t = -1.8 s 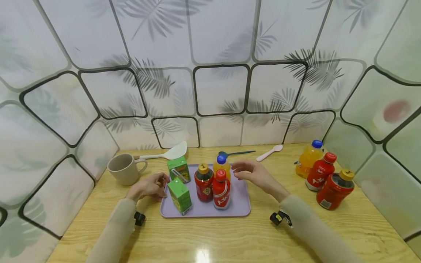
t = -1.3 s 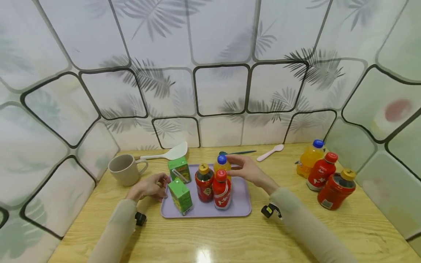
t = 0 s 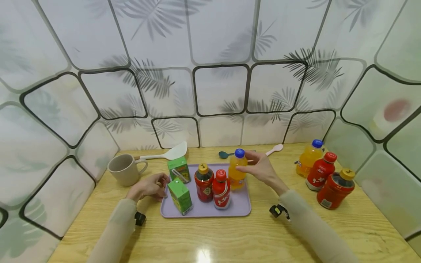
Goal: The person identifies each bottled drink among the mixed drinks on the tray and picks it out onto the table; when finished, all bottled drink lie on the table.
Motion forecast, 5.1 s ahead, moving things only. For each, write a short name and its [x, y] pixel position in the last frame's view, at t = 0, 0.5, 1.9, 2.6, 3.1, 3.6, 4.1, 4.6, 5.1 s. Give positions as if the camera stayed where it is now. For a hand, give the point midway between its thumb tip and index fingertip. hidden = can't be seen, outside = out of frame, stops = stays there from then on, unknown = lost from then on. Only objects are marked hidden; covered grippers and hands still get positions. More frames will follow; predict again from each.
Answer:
orange soda bottle with blue cap: [237, 170] [250, 168] [280, 165] [289, 161] stops
right hand: [237, 160] [250, 158] [284, 152] [291, 150] [293, 148] [295, 146] [297, 145] [298, 145] [294, 145]

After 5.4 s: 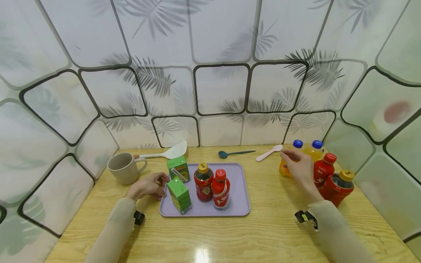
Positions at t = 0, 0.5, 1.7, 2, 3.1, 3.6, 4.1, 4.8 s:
red bottle with red cap: [220, 190] [220, 190] [220, 189] [220, 189] [249, 175] [262, 175] [273, 175] [286, 175]
right hand: [281, 152] [261, 164] [218, 183] [217, 182] [248, 168] [262, 166] [275, 165] [289, 166]

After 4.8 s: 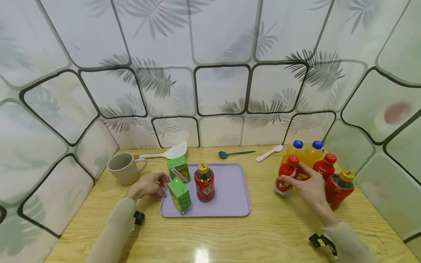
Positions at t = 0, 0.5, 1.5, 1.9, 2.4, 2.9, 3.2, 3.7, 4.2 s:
red bottle with red cap: [287, 176] [295, 174] [299, 173] stops
right hand: [290, 167] [297, 165] [304, 162] [306, 162] [307, 162] [310, 161] [302, 162] [276, 167] [251, 173]

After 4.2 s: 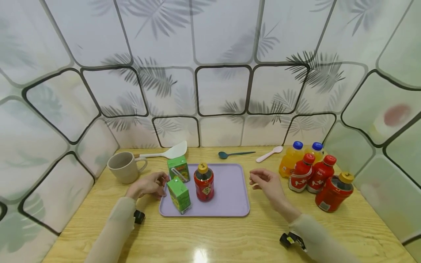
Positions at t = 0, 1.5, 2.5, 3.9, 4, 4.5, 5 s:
red-labeled tea bottle with yellow cap: [204, 183] [204, 183] [215, 183] [261, 179] [264, 179] [278, 182] [288, 186]
right hand: [250, 173] [203, 175] [216, 174] [264, 168] [267, 169] [283, 171] [292, 176]

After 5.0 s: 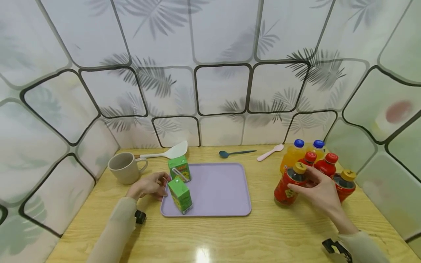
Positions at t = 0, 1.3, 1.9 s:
red-labeled tea bottle with yellow cap: [290, 185] [307, 189] [313, 189]
right hand: [294, 175] [310, 178] [317, 178]

